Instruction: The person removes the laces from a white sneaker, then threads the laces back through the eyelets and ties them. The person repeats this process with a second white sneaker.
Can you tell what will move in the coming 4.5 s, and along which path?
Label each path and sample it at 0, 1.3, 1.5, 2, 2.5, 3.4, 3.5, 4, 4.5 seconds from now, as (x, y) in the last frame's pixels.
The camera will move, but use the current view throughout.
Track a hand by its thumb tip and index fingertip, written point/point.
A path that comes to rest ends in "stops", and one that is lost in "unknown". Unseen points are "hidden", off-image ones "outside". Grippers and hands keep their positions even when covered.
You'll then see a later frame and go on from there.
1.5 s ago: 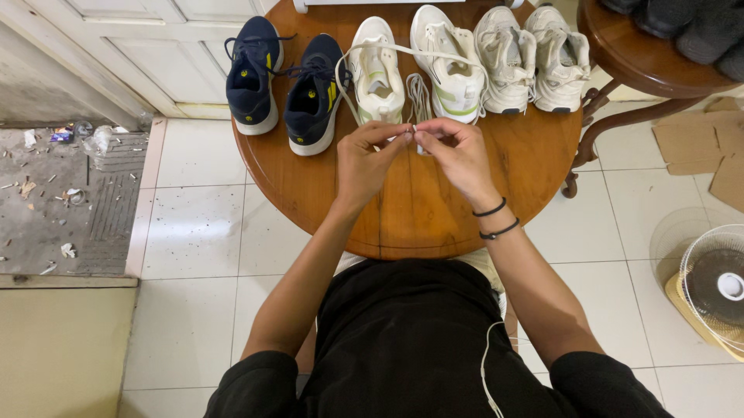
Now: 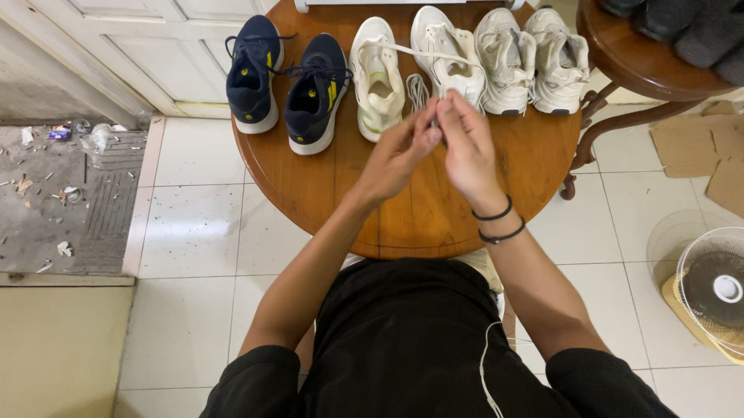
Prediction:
flat white shoelace: (416, 52) (402, 17) (424, 27) (439, 75) (459, 77) (447, 63) (449, 61) (461, 59) (439, 74)
left hand: (438, 134)/(443, 102) (375, 4)/(379, 48) outside/(411, 28) (446, 10)/(444, 52) (441, 40)/(446, 57) (457, 96)/(453, 111) (462, 98)/(454, 121) (425, 76)/(417, 118) (408, 21)/(400, 68)
right hand: (444, 100)/(427, 118) (578, 57)/(561, 67) (491, 97)/(479, 107) (443, 52)/(428, 48) (476, 7)/(483, 51) outside/(481, 41) outside/(485, 39) outside/(536, 18) (476, 87)/(464, 96)

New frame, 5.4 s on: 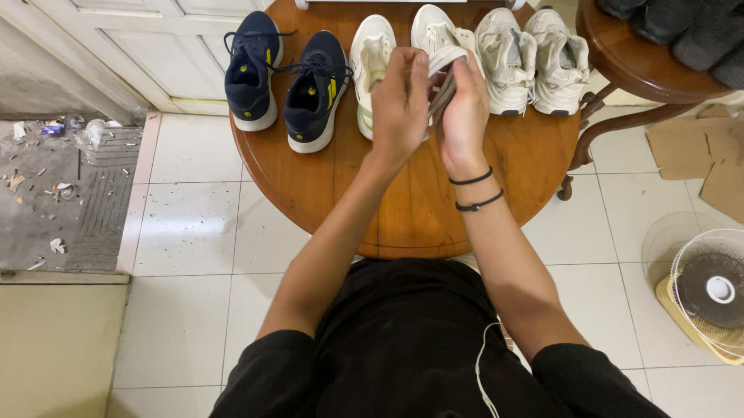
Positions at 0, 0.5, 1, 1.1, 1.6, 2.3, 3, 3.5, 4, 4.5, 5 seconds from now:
flat white shoelace: (445, 64) (463, 86) (424, 105) (405, 116) (346, 115) (349, 127) (353, 118) (347, 114) stops
navy sneaker with yellow logo: (316, 92) (316, 92) (316, 92) (316, 92) (316, 92) (316, 92) (316, 92) (316, 83) (307, 75) (307, 84) (307, 84)
left hand: (423, 57)/(426, 65) (438, 103)/(422, 100) (410, 145)/(406, 145) (399, 149)/(394, 152) (346, 147)/(343, 147) (344, 160)/(336, 146) (347, 143)/(344, 123) (322, 129)/(303, 101) (320, 114)/(301, 89) (350, 143)/(346, 142) (350, 143)/(340, 136)
right hand: (463, 61)/(444, 53) (486, 64)/(474, 74) (436, 85)/(429, 100) (408, 95)/(408, 99) (339, 141)/(335, 133) (344, 150)/(354, 131) (351, 146)/(357, 131) (348, 150)/(352, 134) (344, 150)/(349, 136) (362, 155)/(355, 135) (360, 152)/(357, 140)

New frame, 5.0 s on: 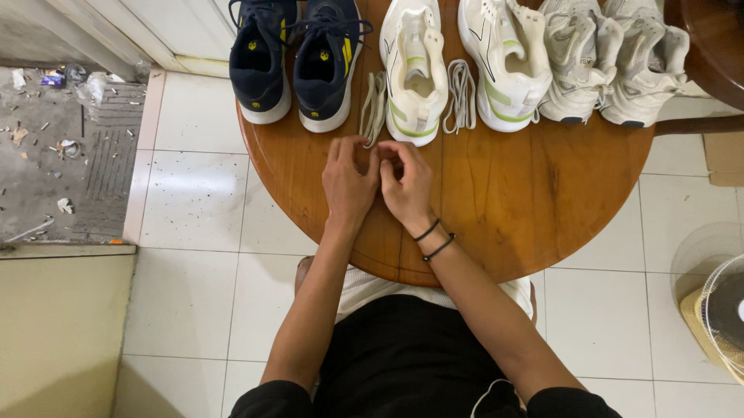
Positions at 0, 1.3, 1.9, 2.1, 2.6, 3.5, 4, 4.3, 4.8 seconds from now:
thin white shoelace: hidden hidden hidden hidden hidden hidden (593, 98) (606, 113) (606, 143)
left hand: (375, 149)/(364, 138) (392, 152)/(373, 128) (494, 168)/(481, 164) (531, 175)/(523, 168) (582, 151)/(576, 143) (578, 148)/(572, 143) (575, 152)/(570, 147) (580, 152)/(584, 134) (582, 159)/(582, 156)
right hand: (386, 160)/(383, 145) (407, 142)/(407, 137) (508, 148)/(507, 144) (545, 146)/(545, 144) (595, 132)/(608, 124) (595, 118)/(600, 114) (594, 121)/(595, 118) (612, 131)/(610, 129) (628, 135)/(628, 130)

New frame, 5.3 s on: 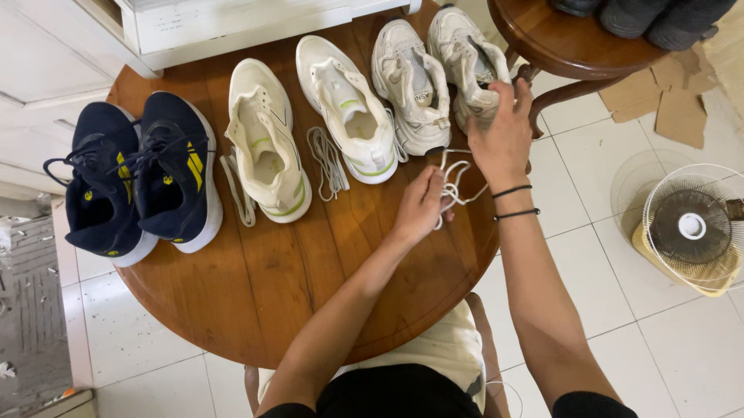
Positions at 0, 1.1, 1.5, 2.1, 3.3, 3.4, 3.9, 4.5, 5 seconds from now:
white and grey mesh sneaker: (471, 67) (411, 116) (322, 142) (307, 148) (310, 187) stops
thin white shoelace: (457, 183) (289, 270) (292, 265) (300, 257) (272, 291) (246, 276) (223, 214) (259, 219) (295, 109)
left hand: (442, 172)/(449, 185) (250, 260)/(267, 273) (275, 236)/(292, 251) (290, 224)/(304, 235) (254, 260)/(275, 258) (231, 258)/(267, 271) (62, 264)/(91, 313) (261, 237)/(281, 261) (92, 169)/(123, 214)
right hand: (474, 117)/(495, 84) (395, 208)/(429, 216) (334, 225)/(361, 233) (324, 229)/(341, 220) (353, 218)/(359, 219) (382, 210)/(382, 223) (655, 73)/(632, 122) (318, 217)/(319, 247) (486, 29)/(489, 84)

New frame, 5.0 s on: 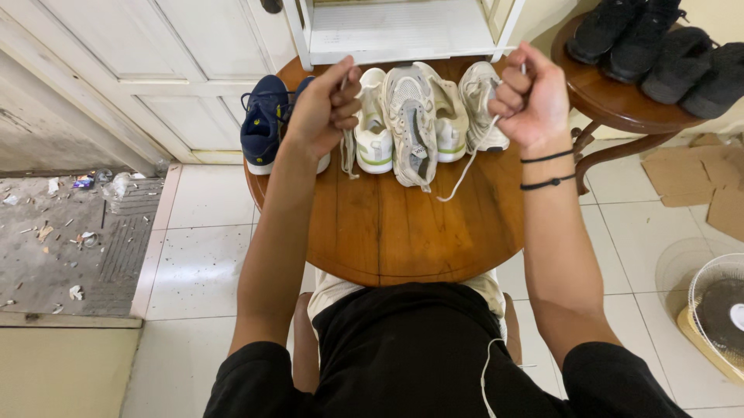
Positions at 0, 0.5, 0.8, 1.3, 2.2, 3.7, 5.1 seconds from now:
thin white shoelace: (436, 55) (430, 17) (420, 13) (423, 19) (425, 58) (410, 112) (412, 125)
left hand: (347, 60)/(347, 83) (266, 26)/(275, 51) (219, 24)/(227, 26) (214, 32)/(229, 18) (219, 76)/(230, 62) (366, 182)/(361, 181) (296, 216)/(296, 210)
right hand: (525, 42)/(525, 64) (599, 2)/(589, 27) (622, 2)/(618, 26) (628, 15)/(615, 13) (632, 45)/(624, 42) (477, 171)/(471, 166) (618, 165)/(613, 167)

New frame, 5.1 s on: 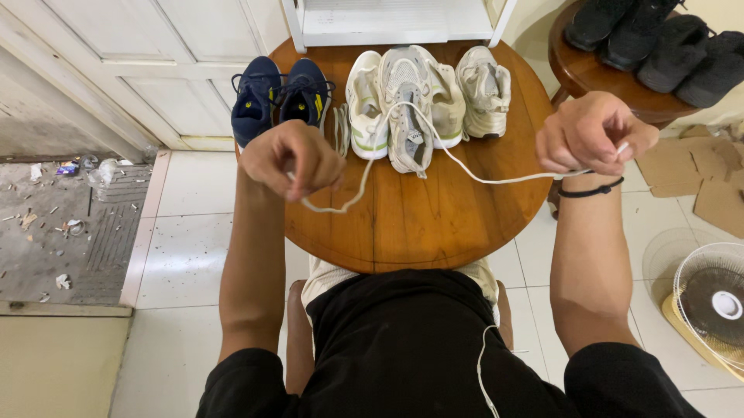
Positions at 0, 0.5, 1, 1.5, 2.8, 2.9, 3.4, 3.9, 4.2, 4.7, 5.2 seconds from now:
white and grey mesh sneaker: (407, 110) (407, 110) (407, 110) (404, 103) (402, 92) stops
thin white shoelace: (416, 110) (422, 250) (388, 237) (390, 231) (390, 216) stops
left hand: (293, 204)/(292, 198) (288, 143)/(289, 146) (358, 89)/(366, 83) (408, 108)/(391, 97) (398, 102)/(388, 96) (398, 103)/(387, 95) (397, 100)/(386, 93) (395, 98)/(386, 94) stops
right hand: (627, 156)/(621, 157) (600, 110)/(596, 127) (481, 51)/(475, 56) (418, 98)/(416, 100) (423, 94)/(425, 93) (427, 94)/(429, 91) (413, 97)/(415, 95) (409, 99)/(410, 96) (404, 100)/(405, 98) stops

